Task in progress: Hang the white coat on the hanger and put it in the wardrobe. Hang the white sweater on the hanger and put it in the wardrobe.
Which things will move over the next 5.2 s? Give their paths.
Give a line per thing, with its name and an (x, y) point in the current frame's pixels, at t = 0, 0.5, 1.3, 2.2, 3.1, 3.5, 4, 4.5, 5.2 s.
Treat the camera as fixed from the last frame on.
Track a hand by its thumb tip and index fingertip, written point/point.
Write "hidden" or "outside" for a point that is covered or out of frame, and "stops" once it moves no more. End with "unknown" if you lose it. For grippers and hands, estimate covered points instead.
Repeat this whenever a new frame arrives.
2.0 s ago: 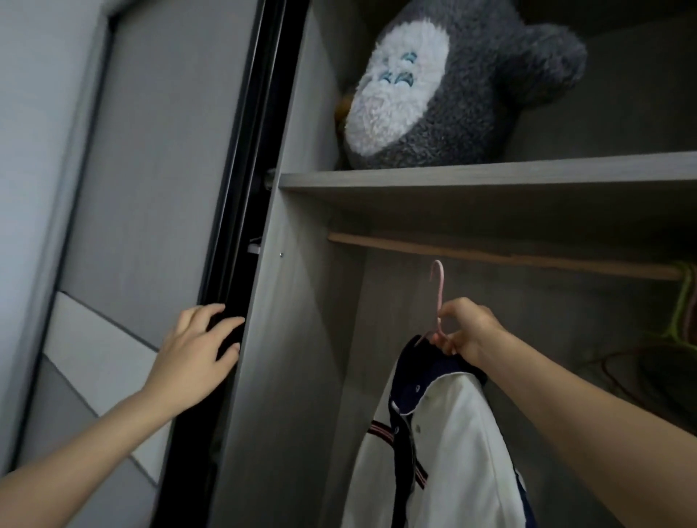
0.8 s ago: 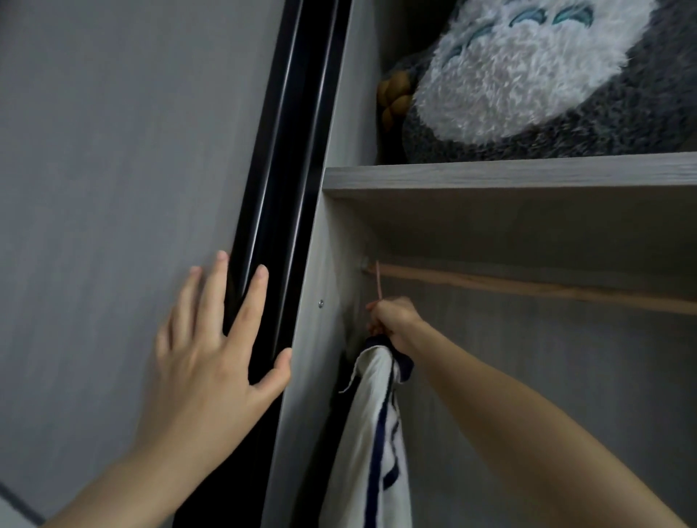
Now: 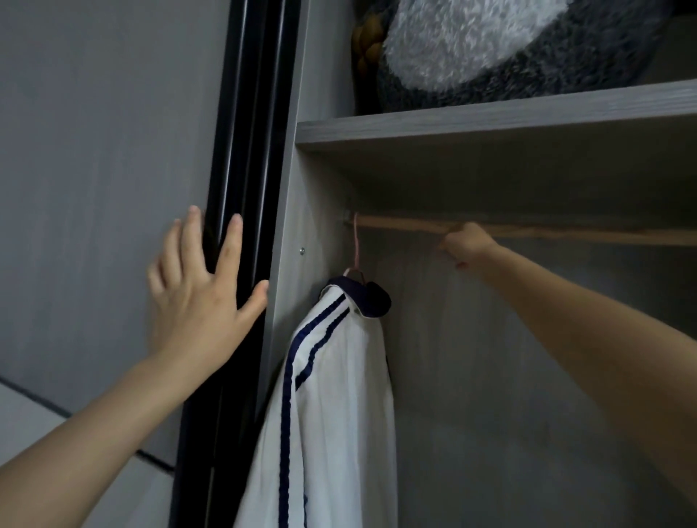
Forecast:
left hand: (259, 282)/(231, 221) (435, 331)/(421, 294) (599, 400)/(570, 361) (647, 396)/(622, 328) unknown
right hand: (439, 245)/(438, 250) (656, 294)/(653, 299) outside outside unknown

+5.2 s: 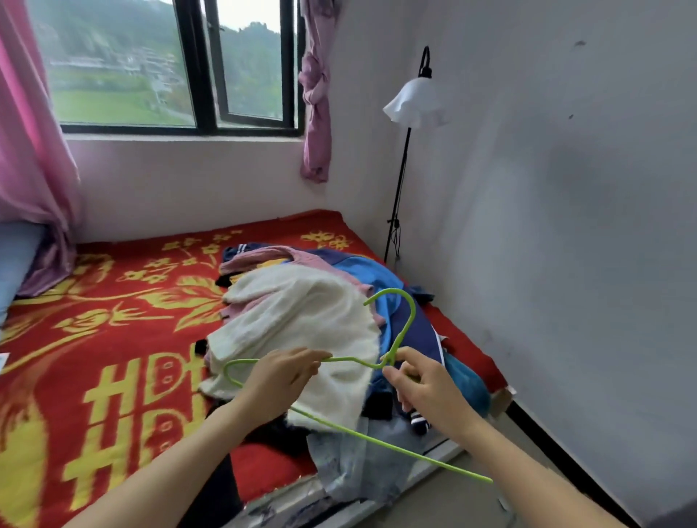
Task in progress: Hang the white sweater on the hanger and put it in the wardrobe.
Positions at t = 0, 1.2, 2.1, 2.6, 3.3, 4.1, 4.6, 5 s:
lime green hanger: (383, 376) (408, 318) (381, 327) (377, 335) (384, 273) (364, 139) (367, 192) (352, 284)
fluffy white sweater: (300, 332) (300, 332) (300, 332) (310, 339) (335, 300) (355, 240) (333, 261) (324, 327)
left hand: (311, 360)/(328, 350) (320, 316)/(320, 305) (316, 326)/(309, 320) (308, 333)/(300, 329) (312, 304)/(307, 297) (324, 209)/(321, 202) (296, 196)/(300, 193) (292, 287)/(297, 288)
right hand: (381, 366)/(386, 371) (399, 314)/(405, 310) (374, 329)/(378, 331) (369, 336)/(379, 340) (372, 274)/(376, 272) (360, 149)/(359, 139) (363, 196)/(364, 193) (353, 292)/(351, 286)

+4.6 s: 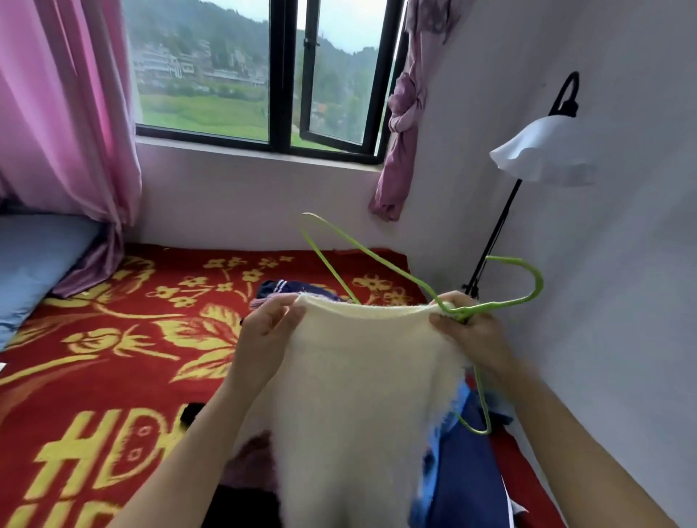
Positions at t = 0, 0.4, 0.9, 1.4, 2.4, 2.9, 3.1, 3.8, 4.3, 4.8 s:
lime green hanger: (436, 310) (382, 437) (380, 433) (425, 391) (381, 412) (401, 415) (407, 418) (405, 421) (386, 431) (383, 420)
fluffy white sweater: (354, 408) (322, 497) (319, 504) (316, 499) (323, 494) (330, 494) (331, 499) stops
left hand: (304, 305)/(311, 302) (280, 431)/(286, 436) (265, 445)/(269, 452) (272, 433)/(277, 434) (334, 399)/(336, 395) (275, 431)/(260, 399) (257, 443)/(236, 455) (262, 441)/(265, 430) (286, 430)/(288, 411) (351, 416)/(337, 420)
right hand: (427, 314)/(430, 313) (381, 449)/(379, 445) (375, 438)/(360, 415) (414, 382)/(414, 388) (377, 359)/(376, 392) (411, 365)/(409, 406) (415, 370)/(418, 411) (412, 373)/(416, 413) (388, 384)/(392, 426) (373, 381)/(390, 421)

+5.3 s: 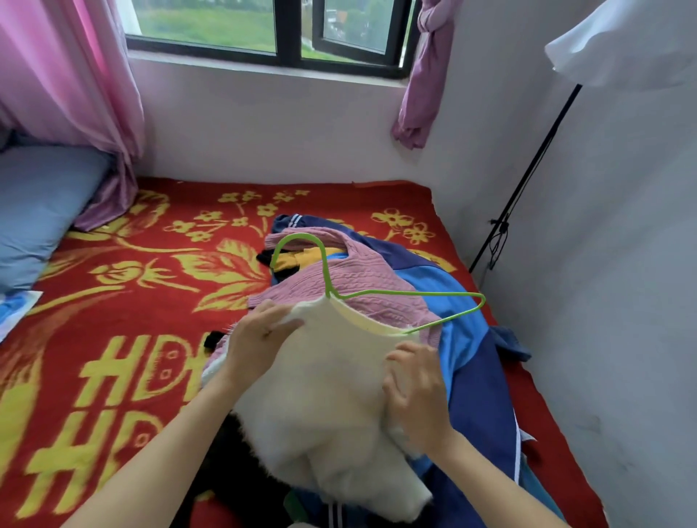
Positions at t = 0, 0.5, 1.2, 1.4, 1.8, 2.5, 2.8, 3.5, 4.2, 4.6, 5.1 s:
lime green hanger: (332, 303) (290, 283) (326, 309) (323, 280) (322, 271) (356, 263) (349, 275) (299, 309) outside hidden hidden
fluffy white sweater: (327, 403) (316, 397) (316, 402) (314, 389) (314, 381) (326, 378) (328, 386) (332, 406) outside hidden hidden
left hand: (298, 315)/(302, 306) (262, 311)/(267, 303) (272, 308)/(280, 297) (260, 293)/(276, 272) (253, 272)/(267, 258) (218, 332)/(200, 339) (218, 338)/(207, 345) (167, 402)/(187, 388) unknown
right hand: (390, 364)/(389, 359) (377, 382)/(376, 348) (440, 301)/(438, 307) (373, 291)/(370, 289) (408, 261)/(438, 300) (435, 247)/(455, 281) (425, 259)/(444, 293) (370, 276)/(401, 305) (7, 472)/(95, 485) unknown

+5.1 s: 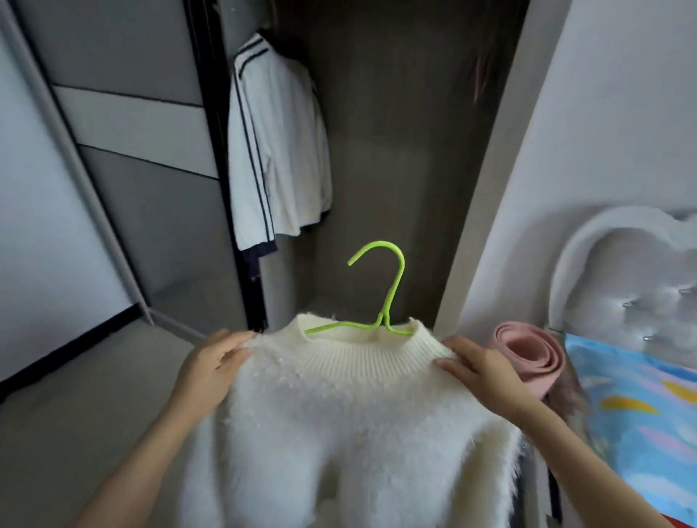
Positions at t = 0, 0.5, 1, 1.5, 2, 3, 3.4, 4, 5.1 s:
lime green hanger: (382, 326) (319, 245) (345, 205) (361, 164) (332, 48) (293, 14) (285, 21) stops
fluffy white sweater: (348, 430) (302, 304) (317, 237) (328, 194) (267, 90) (254, 56) (243, 76) (273, 60) (273, 60)
pink hanger: hidden hidden hidden (417, 40) hidden hidden hidden hidden (430, 32)
left hand: (240, 352)/(248, 332) (210, 279)/(215, 269) (266, 198)/(263, 195) (253, 119)/(254, 110) (226, 49)/(219, 40) (228, 48)/(214, 27) (228, 51)/(213, 31) (226, 50)/(213, 35) (359, 66)/(358, 64)
right hand: (432, 359)/(434, 355) (332, 255)/(333, 267) (354, 213)/(356, 225) (358, 179)/(357, 184) (318, 66)/(320, 66) (298, 31)/(295, 34) (274, 33)/(278, 41) (300, 44)/(313, 46) (482, 72)/(487, 62)

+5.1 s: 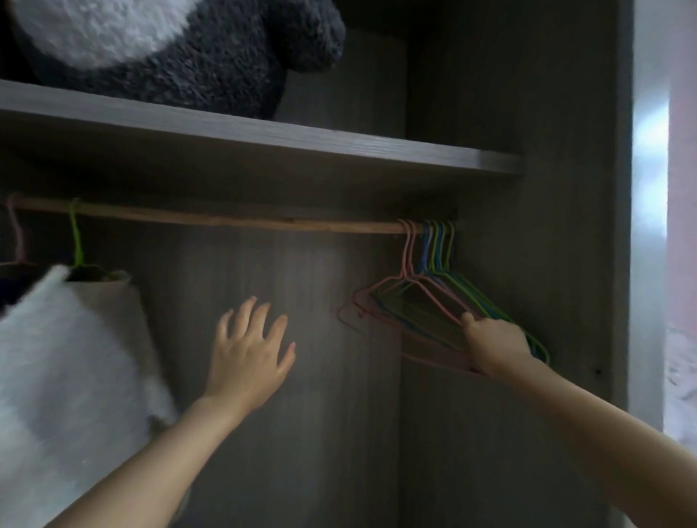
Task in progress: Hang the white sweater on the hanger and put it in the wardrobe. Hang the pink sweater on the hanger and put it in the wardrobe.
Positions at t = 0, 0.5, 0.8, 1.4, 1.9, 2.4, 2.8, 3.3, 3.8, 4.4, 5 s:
pink hanger: (406, 292) (400, 296) (401, 293) (370, 300) (356, 389) outside outside hidden hidden hidden hidden
left hand: (288, 343)/(271, 333) (265, 348)/(248, 337) (259, 350)/(241, 340) (284, 357)/(271, 336) (308, 423)/(301, 378) outside/(327, 502) outside unknown
right hand: (475, 332)/(468, 318) (465, 325)/(455, 315) (464, 330)/(460, 329) (451, 340)/(462, 347) (470, 447)/(488, 463) outside outside unknown

